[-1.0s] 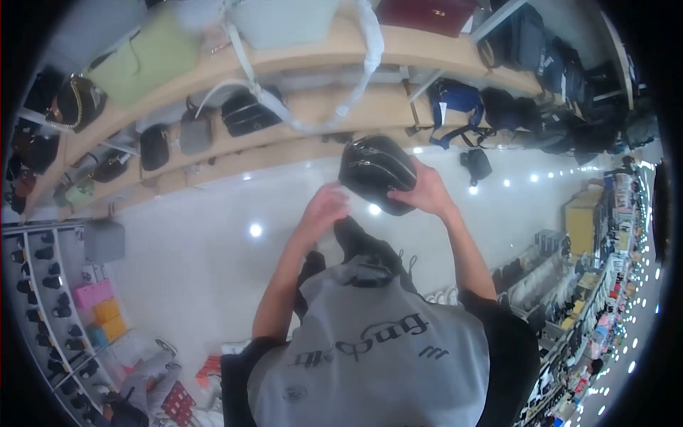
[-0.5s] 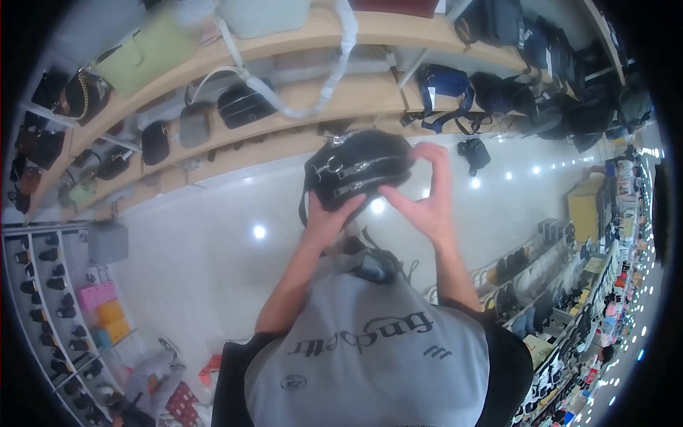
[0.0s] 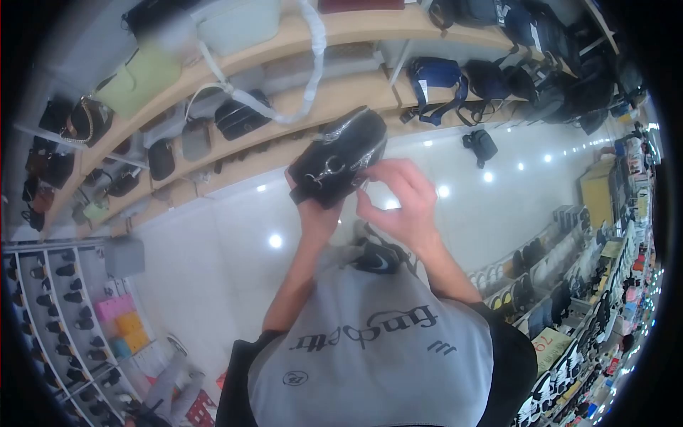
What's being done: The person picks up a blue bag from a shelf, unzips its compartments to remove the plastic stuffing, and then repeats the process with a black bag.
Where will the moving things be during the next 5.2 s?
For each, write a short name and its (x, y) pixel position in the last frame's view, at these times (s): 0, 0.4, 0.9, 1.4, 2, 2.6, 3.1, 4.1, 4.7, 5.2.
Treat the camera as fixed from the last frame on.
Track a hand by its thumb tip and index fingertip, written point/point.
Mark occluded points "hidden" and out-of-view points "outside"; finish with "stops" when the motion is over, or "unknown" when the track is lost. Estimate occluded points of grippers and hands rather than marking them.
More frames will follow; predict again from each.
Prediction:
black zippered bag: (339, 158) (341, 155) (336, 155) (362, 153) (353, 155) (349, 154) (345, 151) (338, 167) (338, 165) (351, 167)
left hand: (340, 183)/(303, 157) (330, 187)/(314, 165) (328, 190)/(321, 164) (333, 183)/(314, 159) (328, 171)/(313, 157) (334, 171)/(312, 154) (341, 179)/(308, 154) (324, 213)/(290, 170) (288, 171)/(285, 168) (309, 184)/(303, 172)
right hand: (363, 187)/(368, 170) (396, 169)/(399, 147) (408, 158)/(401, 152) (390, 178)/(410, 145) (390, 194)/(411, 137) (389, 190)/(409, 132) (389, 164)/(416, 141) (386, 145)/(392, 138) (371, 177)/(387, 138) (382, 169)/(399, 153)

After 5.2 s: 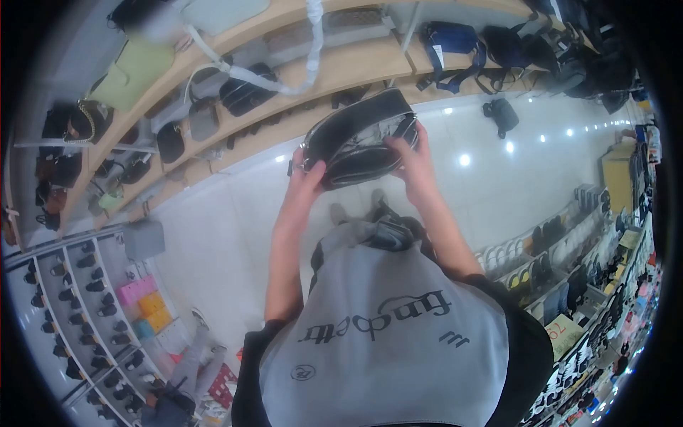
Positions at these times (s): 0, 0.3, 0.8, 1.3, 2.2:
black zippered bag: (357, 139) (355, 147) (347, 161) (340, 172) (349, 185)
left hand: (312, 159)/(307, 146) (272, 190)/(270, 178) (313, 136)/(315, 136) (311, 140)/(315, 141) (329, 154)/(331, 157)
right hand: (391, 142)/(411, 123) (391, 143)/(406, 123) (379, 150)/(397, 112) (348, 224)/(345, 180) (365, 171)/(373, 149)

